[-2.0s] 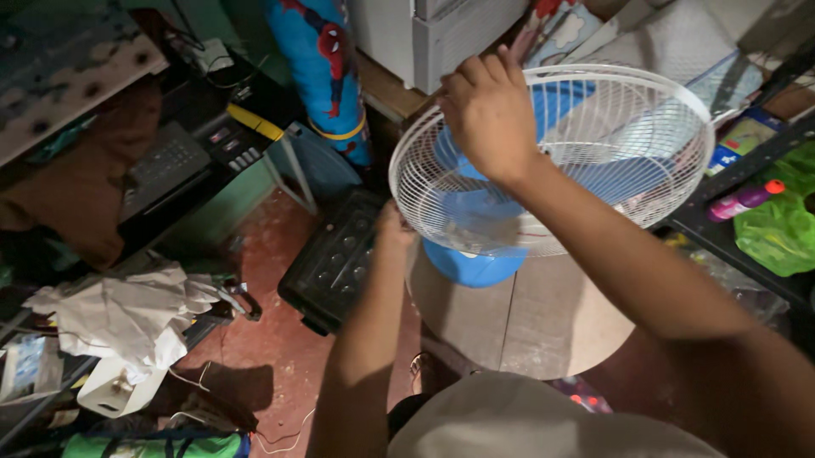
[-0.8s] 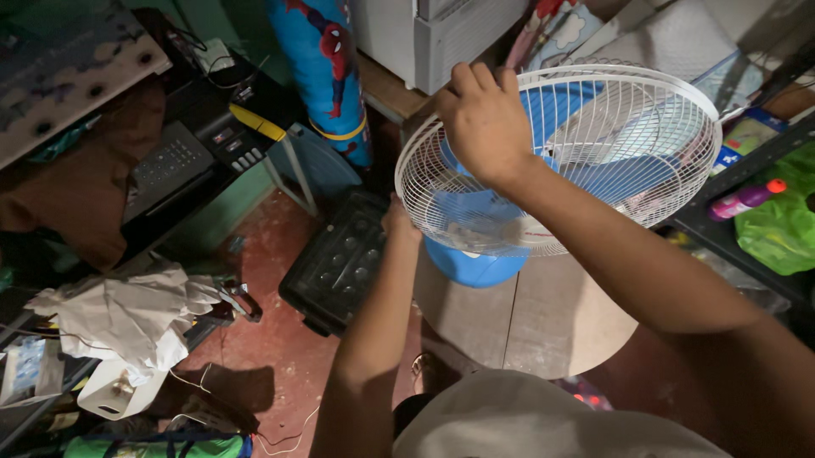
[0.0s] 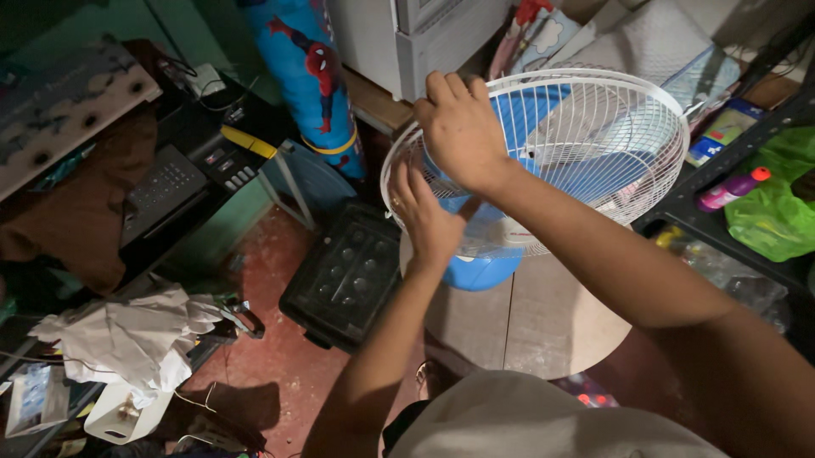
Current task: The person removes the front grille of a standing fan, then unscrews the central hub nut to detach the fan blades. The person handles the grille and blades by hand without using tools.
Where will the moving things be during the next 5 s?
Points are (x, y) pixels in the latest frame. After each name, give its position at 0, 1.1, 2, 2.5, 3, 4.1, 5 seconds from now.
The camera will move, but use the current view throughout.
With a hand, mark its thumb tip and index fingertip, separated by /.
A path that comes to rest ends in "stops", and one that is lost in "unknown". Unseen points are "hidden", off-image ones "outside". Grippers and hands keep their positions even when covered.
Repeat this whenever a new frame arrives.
white wire front fan grille with round badge: (531, 191) (533, 189) (530, 192) (529, 193) (534, 196) (530, 194) (527, 221)
left hand: (483, 195)/(412, 152) (477, 185)/(400, 137) (462, 179)/(402, 134) (459, 172)/(408, 139) (457, 169)/(423, 142) (432, 136)/(421, 145) (429, 161)/(416, 170)
right hand: (428, 126)/(427, 116) (677, 168)/(720, 153) (670, 189)/(667, 184) (668, 188)/(666, 185) (671, 189)/(667, 184) (688, 110)/(673, 98) (720, 138)/(730, 121)

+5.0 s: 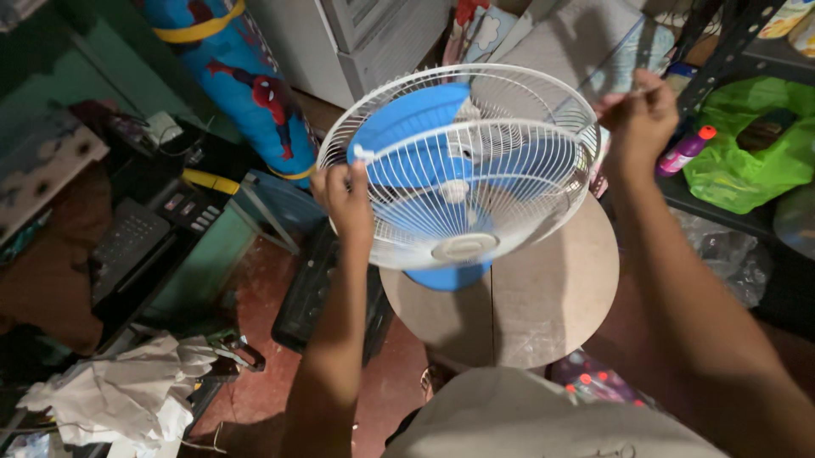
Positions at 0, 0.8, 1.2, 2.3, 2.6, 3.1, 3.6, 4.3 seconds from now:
white wire front fan grille with round badge: (469, 204) (491, 221) (530, 281) (578, 301) (590, 308) (568, 282) (558, 260) (550, 256)
left hand: (363, 163)/(354, 174) (395, 201)/(383, 207) (426, 248)/(421, 246) (469, 305)/(469, 286) (481, 311)/(482, 293) (491, 292)/(486, 275) (490, 280)/(479, 265) (494, 284)/(472, 278)
right hand: (633, 91)/(639, 73) (650, 176)/(618, 177) (644, 253)/(612, 263) (720, 326)/(703, 287) (732, 338)/(720, 300) (679, 347)/(672, 342) (642, 315)/(644, 308) (633, 299)/(637, 305)

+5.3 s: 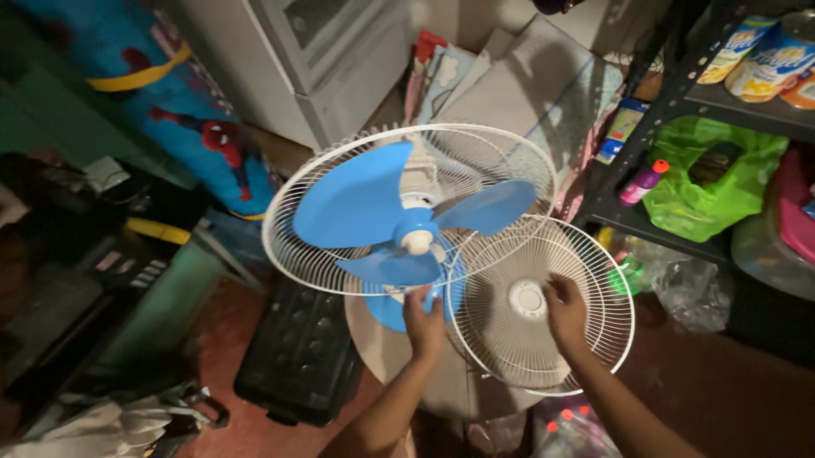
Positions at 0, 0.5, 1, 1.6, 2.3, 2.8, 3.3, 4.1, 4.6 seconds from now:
left hand: (439, 299)/(427, 289) (400, 244)/(385, 238) (409, 243)/(391, 236) (410, 240)/(393, 234) (412, 242)/(393, 236) (410, 241)/(391, 236) (410, 242)/(391, 236) (403, 266)/(395, 264) (438, 222)/(429, 218)
right hand: (546, 288)/(551, 276) (443, 261)/(445, 259) (412, 248)/(425, 268) (415, 245)/(422, 268) (418, 244)/(420, 268) (418, 245)/(418, 268) (426, 242)/(418, 265) (422, 246)/(418, 265) (416, 258)/(422, 266)

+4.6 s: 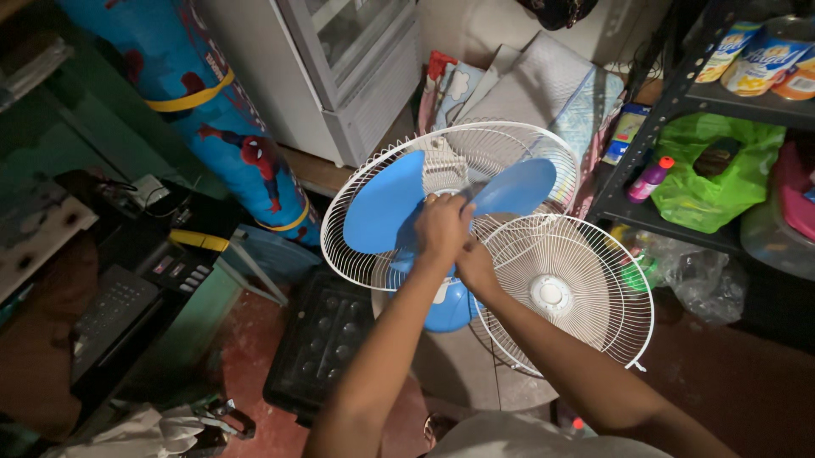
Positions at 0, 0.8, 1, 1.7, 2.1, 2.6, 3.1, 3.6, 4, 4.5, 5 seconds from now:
left hand: (472, 209)/(463, 205) (469, 208)/(459, 210) (466, 208)/(457, 212) (434, 217)/(430, 224) (439, 214)/(429, 220) (433, 216)/(426, 225) (421, 226)/(421, 226) (423, 240)/(420, 248) (461, 225)/(457, 201) (447, 231)/(445, 207) (438, 233)/(441, 206)
right hand: (449, 245)/(453, 253) (447, 241)/(451, 247) (446, 242)/(450, 250) (454, 231)/(449, 253) (447, 231)/(457, 250) (455, 228)/(454, 245) (458, 230)/(452, 248) (460, 229)/(453, 248) (463, 224)/(457, 249) (451, 231)/(462, 247) (463, 229)/(451, 249)

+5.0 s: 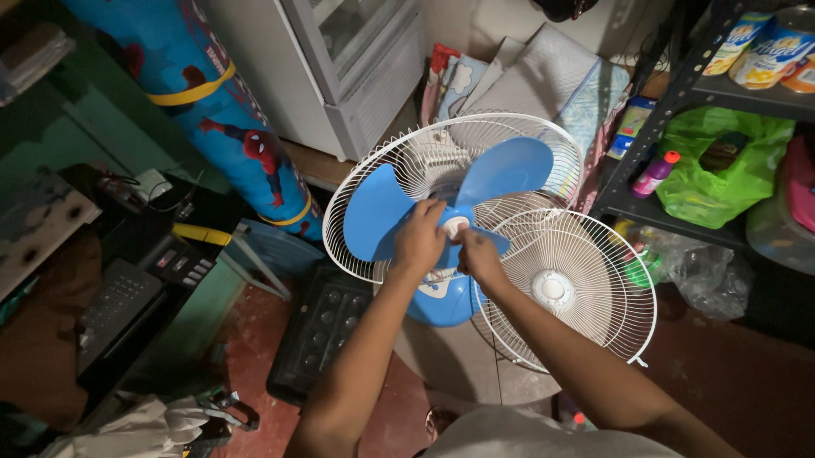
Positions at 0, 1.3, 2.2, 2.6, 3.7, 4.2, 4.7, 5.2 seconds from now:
left hand: (440, 229)/(443, 202) (440, 238)/(442, 238) stops
right hand: (465, 225)/(453, 245) (470, 224)/(469, 234) stops

